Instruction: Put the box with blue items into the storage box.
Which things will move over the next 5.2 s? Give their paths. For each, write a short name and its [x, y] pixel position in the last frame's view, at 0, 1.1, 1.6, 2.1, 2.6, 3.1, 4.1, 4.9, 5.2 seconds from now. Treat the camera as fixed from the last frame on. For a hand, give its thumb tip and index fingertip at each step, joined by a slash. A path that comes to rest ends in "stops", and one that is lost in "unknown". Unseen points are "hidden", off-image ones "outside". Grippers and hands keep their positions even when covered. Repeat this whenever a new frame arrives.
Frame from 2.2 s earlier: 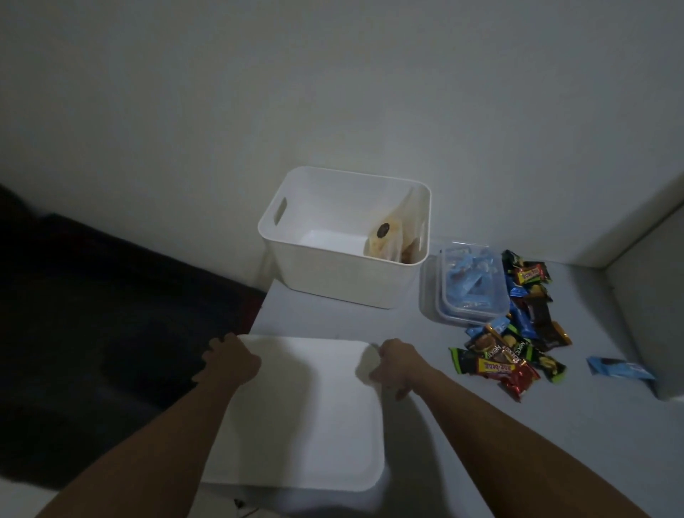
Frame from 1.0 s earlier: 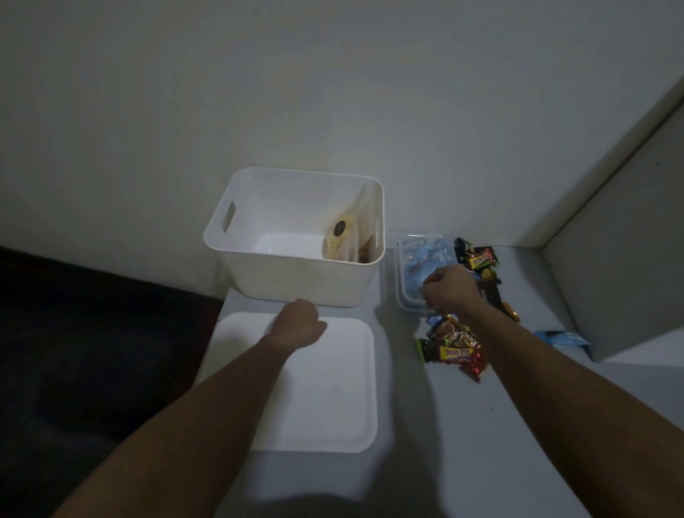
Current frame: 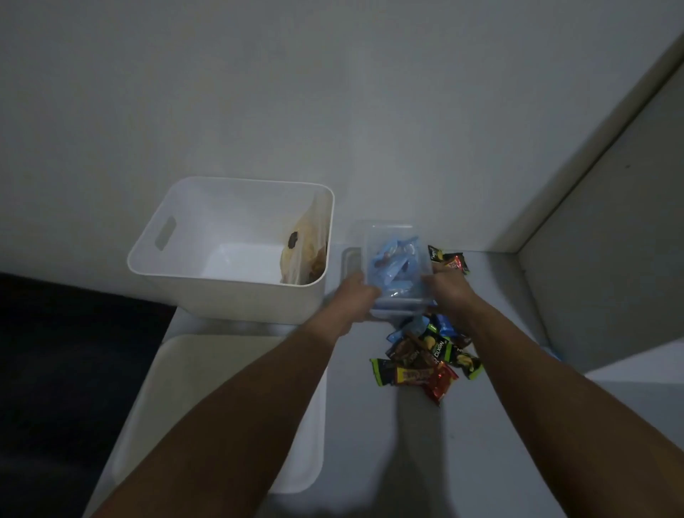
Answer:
white plastic lid: [222, 411] [222, 411] [222, 411] [222, 411] [222, 411] [230, 411] [187, 396] [228, 230] [238, 225]
clear box with blue items: [397, 269] [208, 229] [208, 250] [203, 253] stops
left hand: [378, 291]/[376, 284] [181, 244]/[182, 245] unknown
right hand: [422, 278]/[411, 275] [231, 238]/[228, 236] [228, 268]/[225, 264] [228, 264]/[223, 260] [235, 243]/[241, 245] [297, 374]/[309, 381] [290, 385]/[302, 379] [327, 234]/[329, 232] [322, 225]/[330, 227]

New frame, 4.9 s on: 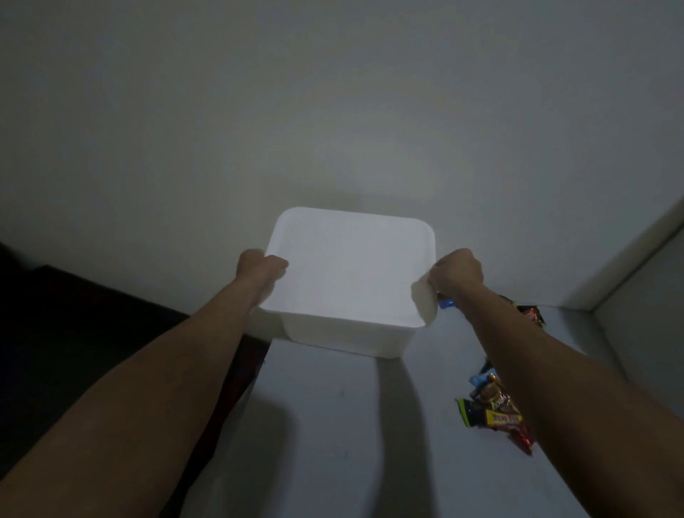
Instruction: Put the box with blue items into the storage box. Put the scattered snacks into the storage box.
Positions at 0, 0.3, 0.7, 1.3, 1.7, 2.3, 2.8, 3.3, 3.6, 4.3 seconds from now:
white plastic lid: [351, 266] [351, 264] [353, 269] [353, 273] [353, 272] [353, 261] [356, 251] [345, 251] [314, 338] [337, 458]
left hand: [287, 266]/[278, 264] [290, 259]/[282, 260] [272, 261]/[273, 252] [286, 259]/[279, 253] [285, 258]/[282, 263] [281, 251]/[279, 264] [286, 254]/[282, 247] [260, 229]/[244, 225] [214, 296]/[210, 312] [281, 413]/[250, 420]
right hand: [435, 276]/[435, 274] [425, 268]/[430, 271] [427, 276]/[431, 278] [429, 277]/[433, 278] [431, 276]/[428, 280] [434, 264]/[433, 266] [437, 247]/[447, 234] [429, 263]/[443, 250] [398, 348]/[404, 342] [415, 457]/[427, 451]

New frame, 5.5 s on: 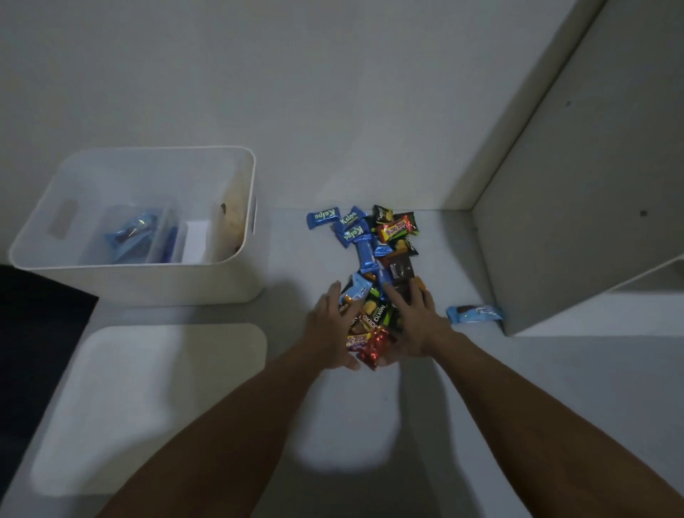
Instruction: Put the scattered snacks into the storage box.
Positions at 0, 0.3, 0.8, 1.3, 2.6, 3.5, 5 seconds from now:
bunch of red and gold snacks: [361, 333] [348, 335] [339, 313] [252, 178] [192, 248] [192, 248] hidden
bunch of blue and dark snacks: [393, 294] [388, 295] [391, 291] [305, 157] [202, 232] [202, 232] hidden
bunch of black and brown snack packets: hidden hidden hidden [298, 373] [298, 373] [357, 297] [207, 175]
bunch of green, brown and light blue snacks: [399, 268] [399, 268] [399, 268] [399, 268] [399, 268] [399, 268] [278, 162]
left hand: [361, 366]/[357, 295] [356, 351]/[345, 314] [339, 330]/[335, 309] [256, 198]/[248, 172] [274, 230]/[267, 214] [392, 349]/[356, 291] [222, 185]/[212, 161]
right hand: [383, 343]/[386, 282] [379, 338]/[379, 301] [392, 313]/[393, 308] [292, 188]/[293, 182] [315, 204]/[315, 208] [390, 308]/[419, 267] [269, 173]/[266, 168]

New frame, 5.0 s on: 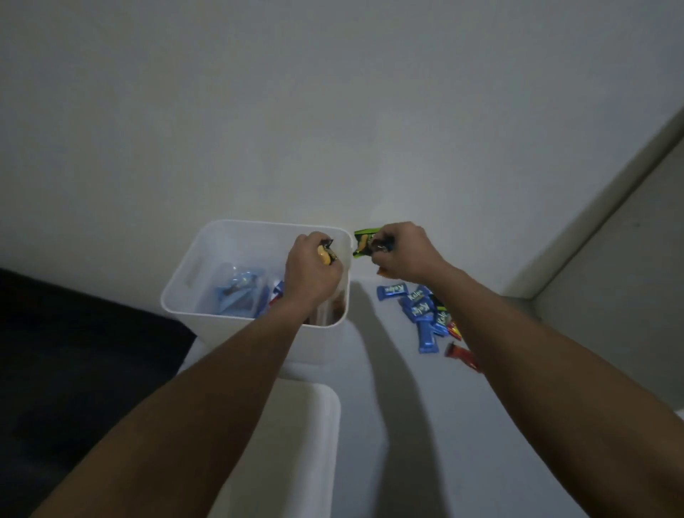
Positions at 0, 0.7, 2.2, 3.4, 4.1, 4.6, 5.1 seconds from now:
bunch of black and brown snack packets: [325, 253] [273, 308] hidden hidden hidden hidden hidden
bunch of green, brown and light blue snacks: [375, 246] [282, 296] [282, 296] hidden hidden hidden hidden
bunch of blue Kalpa snacks: [416, 307] [416, 307] [414, 311] [325, 257] [278, 306] stops
bunch of red-orange and black snacks: [452, 329] hidden [453, 320] [371, 238] [297, 291] stops
left hand: [337, 262]/[331, 243] [245, 239]/[258, 261] [432, 331]/[421, 308] [339, 280]/[330, 259] [305, 260]/[294, 233] [417, 332]/[414, 311] [416, 345]/[411, 321]
right hand: [378, 257]/[374, 252] [323, 229]/[319, 234] [450, 331]/[448, 304] [366, 261]/[366, 237] [353, 241]/[359, 232] [458, 336]/[461, 305] [442, 353]/[431, 322]

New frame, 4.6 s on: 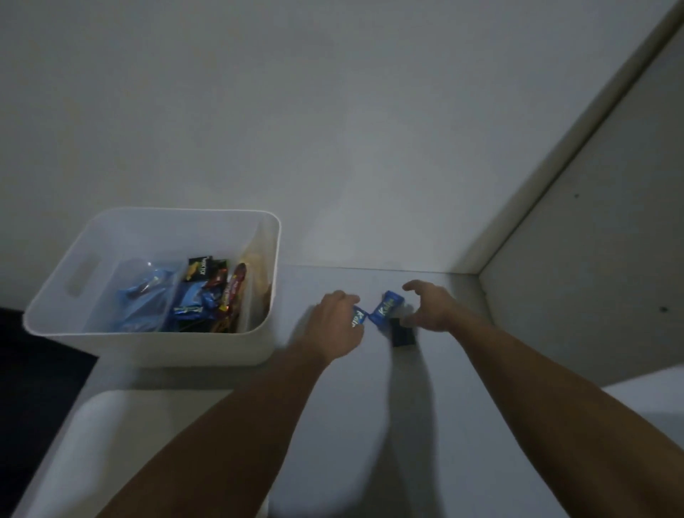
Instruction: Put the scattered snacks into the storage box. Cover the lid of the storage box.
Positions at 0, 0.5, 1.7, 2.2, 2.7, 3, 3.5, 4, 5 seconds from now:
white plastic lid: [139, 459] [139, 459] [139, 459] [139, 459] [143, 499] [140, 500] [127, 512] outside [148, 265]
blue Kalpa snack: [358, 316] [360, 318] [183, 313] hidden hidden hidden hidden hidden hidden
pair of blue and black snacks: [393, 319] [385, 318] [220, 250] [181, 294] [181, 294] [181, 294] [181, 294] [181, 294] hidden
left hand: [360, 324]/[356, 300] [362, 335]/[357, 309] [164, 275]/[163, 270] [53, 315]/[29, 354] [74, 432]/[52, 433] [86, 455]/[69, 453] [33, 489]/[19, 471] outside [69, 249]/[66, 233]
right hand: [403, 323]/[407, 289] [390, 339]/[378, 307] [213, 254]/[206, 237] [216, 321]/[224, 326] [231, 445]/[264, 417] [222, 463]/[267, 416] [231, 472]/[253, 429] [230, 465]/[247, 429] [257, 249]/[261, 247]

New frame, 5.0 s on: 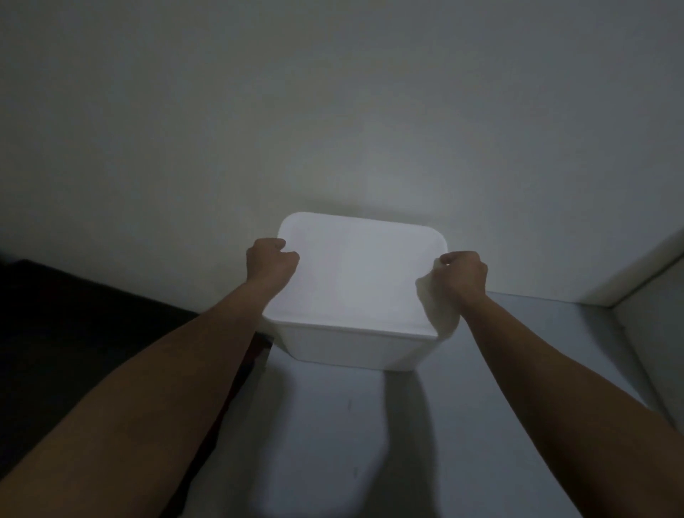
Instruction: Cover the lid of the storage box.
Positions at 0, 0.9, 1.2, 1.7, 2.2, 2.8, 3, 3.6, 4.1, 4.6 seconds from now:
white plastic lid: [360, 273] [360, 279] [360, 285] [359, 282] [358, 291] [363, 289] [365, 283] [361, 278] stops
left hand: [292, 257]/[280, 244] [319, 263]/[297, 246] [345, 280]/[327, 262] [342, 265]/[324, 244] [344, 251]/[343, 234] [337, 255]/[313, 235] [338, 258]/[311, 233] [356, 292]/[339, 265] [282, 259]/[282, 269] [283, 254]/[277, 266]
right hand: [445, 266]/[442, 266] [396, 281]/[413, 269] [384, 285]/[407, 267] [381, 272]/[403, 251] [372, 249]/[380, 229] [392, 251]/[425, 232] [400, 261]/[425, 241] [387, 290]/[412, 269] [438, 275]/[442, 286] [444, 286]/[434, 295]

